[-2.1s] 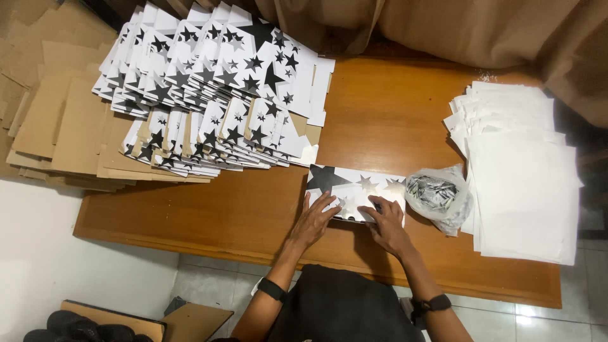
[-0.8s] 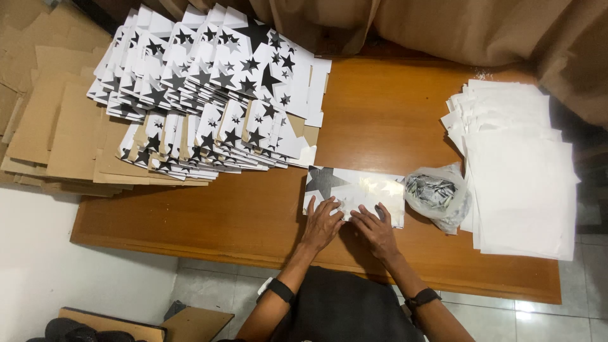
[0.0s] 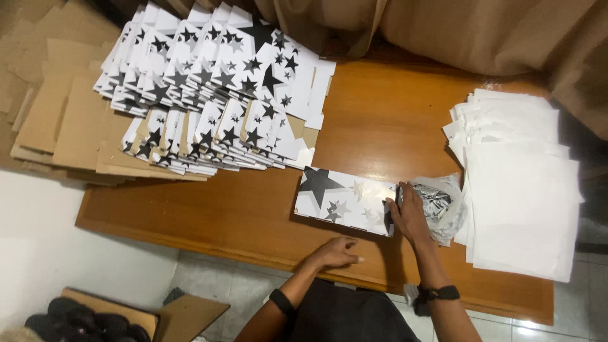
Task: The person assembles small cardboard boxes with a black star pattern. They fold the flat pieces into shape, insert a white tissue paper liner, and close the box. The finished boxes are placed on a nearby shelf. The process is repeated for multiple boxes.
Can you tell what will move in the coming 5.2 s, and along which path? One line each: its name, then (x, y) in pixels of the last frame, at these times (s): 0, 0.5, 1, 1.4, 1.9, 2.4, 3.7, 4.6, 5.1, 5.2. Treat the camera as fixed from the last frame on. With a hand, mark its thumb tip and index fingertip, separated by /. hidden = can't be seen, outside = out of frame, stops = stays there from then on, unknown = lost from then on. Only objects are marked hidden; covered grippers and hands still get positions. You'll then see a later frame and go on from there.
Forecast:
white cardboard box with black stars: (346, 201) (333, 199) (309, 220) (197, 290) outside hidden hidden outside hidden hidden
left hand: (360, 256)/(356, 243) (358, 235)/(340, 236) (340, 289)/(318, 279) outside outside unknown
right hand: (388, 200)/(402, 182) (386, 218)/(385, 196) (374, 254)/(365, 233) outside/(272, 334) outside unknown

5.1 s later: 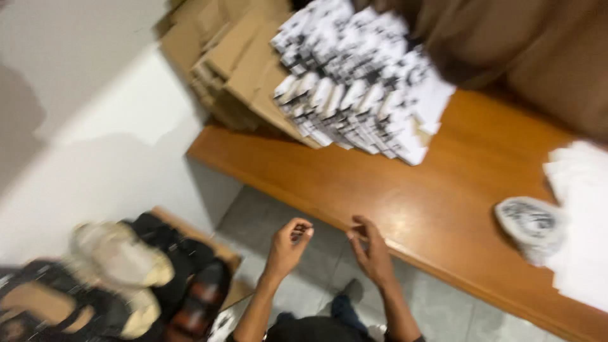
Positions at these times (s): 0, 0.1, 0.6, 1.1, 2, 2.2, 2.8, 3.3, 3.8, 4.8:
white cardboard box with black stars: (404, 128) (404, 128) (404, 128) (404, 128) (404, 132) (402, 131) (449, 87) (520, 153) (520, 167) (477, 188)
left hand: (311, 229)/(309, 226) (341, 219)/(339, 218) (402, 179)/(399, 177) (394, 125)/(390, 109) (398, 140)/(397, 128) (398, 145)/(400, 132) (446, 161)/(437, 127) (486, 179)/(494, 168) (532, 179)/(520, 183) (446, 159)/(438, 162)
right hand: (350, 235)/(357, 219) (376, 232)/(382, 216) (432, 188)/(435, 177) (409, 139)/(417, 127) (398, 150)/(409, 124) (400, 150)/(409, 126) (500, 122)/(509, 112) (602, 158)/(603, 153) (509, 218)/(565, 184) (533, 186)/(537, 181)

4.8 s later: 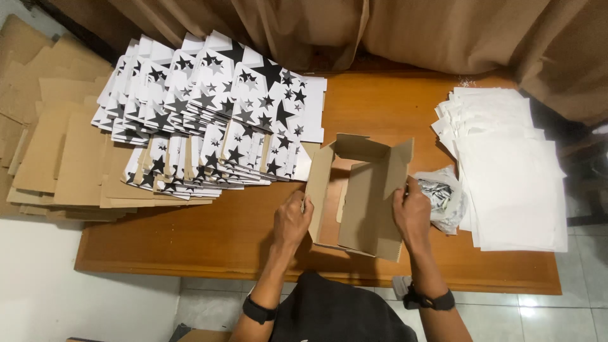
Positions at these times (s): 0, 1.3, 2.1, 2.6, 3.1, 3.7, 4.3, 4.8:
white cardboard box with black stars: (361, 198) (349, 201) (352, 206) (351, 204) (359, 206) (363, 202) stops
left hand: (308, 197)/(303, 201) (343, 251)/(347, 200) (348, 256)/(344, 208) (341, 184)/(336, 161) (335, 166)/(334, 157) (324, 165)/(325, 159) (314, 208)/(310, 193) (315, 207)/(313, 190)
right hand: (400, 188)/(404, 178) (360, 203)/(371, 179) (348, 207)/(367, 181) (344, 212)/(364, 183) (356, 210)/(369, 183) (406, 211)/(411, 214) (401, 206)/(407, 193) (396, 213)/(398, 200)

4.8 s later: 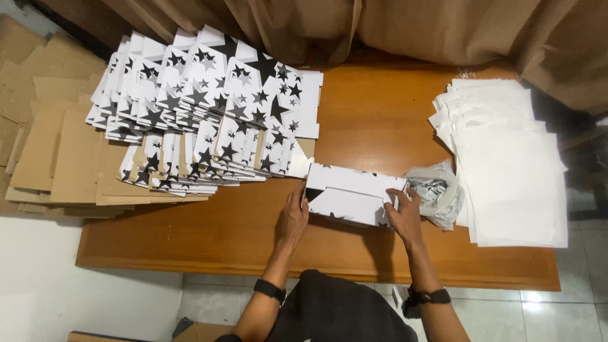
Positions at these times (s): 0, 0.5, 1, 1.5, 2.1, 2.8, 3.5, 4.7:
left hand: (304, 200)/(302, 183) (307, 199)/(305, 181) (318, 207)/(318, 185) (322, 211)/(327, 189) (319, 208)/(325, 188) (312, 209)/(324, 194) (326, 217)/(326, 197) (334, 208)/(294, 174)
right hand: (387, 205)/(389, 191) (368, 208)/(373, 189) (366, 210)/(376, 176) (377, 222)/(378, 195) (373, 223)/(375, 198) (367, 222)/(372, 201) (366, 228)/(373, 203) (378, 210)/(413, 190)

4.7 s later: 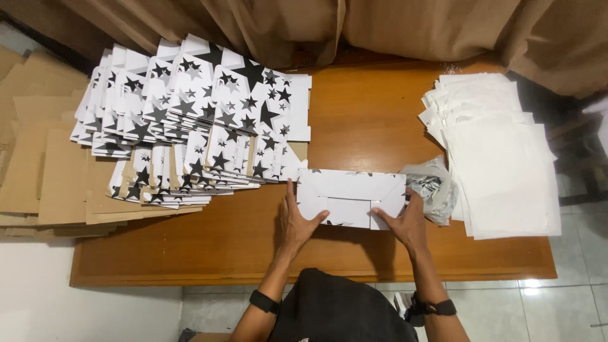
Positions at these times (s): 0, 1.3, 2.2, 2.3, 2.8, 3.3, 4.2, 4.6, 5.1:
left hand: (330, 212)/(287, 180) (310, 224)/(298, 223) (319, 222)/(324, 241) (310, 210)/(311, 219) (316, 205)/(303, 189) (295, 215)/(293, 208) (293, 195)/(298, 184) (309, 193)/(298, 174) (314, 199)/(301, 180)
right hand: (373, 211)/(408, 189) (389, 218)/(397, 207) (383, 209)/(401, 184) (388, 208)/(410, 190) (393, 218)/(410, 207) (393, 206)/(399, 210) (403, 204)/(397, 193) (390, 204)/(393, 180) (389, 207)/(393, 181)

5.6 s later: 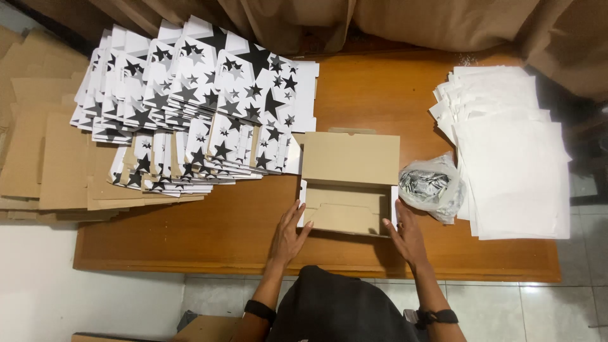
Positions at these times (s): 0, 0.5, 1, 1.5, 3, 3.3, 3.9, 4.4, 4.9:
white cardboard box with black stars: (350, 188) (349, 188) (347, 186) (355, 177) (351, 182) stops
white tissue paper sheet: (520, 179) (520, 179) (520, 179) (520, 179) (529, 171) (528, 171) (575, 180) (530, 191) (431, 205)
left hand: (310, 221)/(301, 203) (319, 225)/(305, 204) (317, 226)/(303, 208) (335, 217)/(324, 200) (485, 206)/(466, 191) (490, 208)/(472, 193) (535, 216)/(556, 206) (473, 216)/(467, 212) (337, 208)/(333, 203)
right hand: (385, 220)/(399, 200) (378, 231)/(400, 201) (379, 222)/(398, 198) (409, 214)/(428, 192) (527, 200)/(553, 185) (531, 194)/(552, 184) (534, 225)/(525, 214) (540, 216)/(536, 214) (483, 192)/(480, 188)

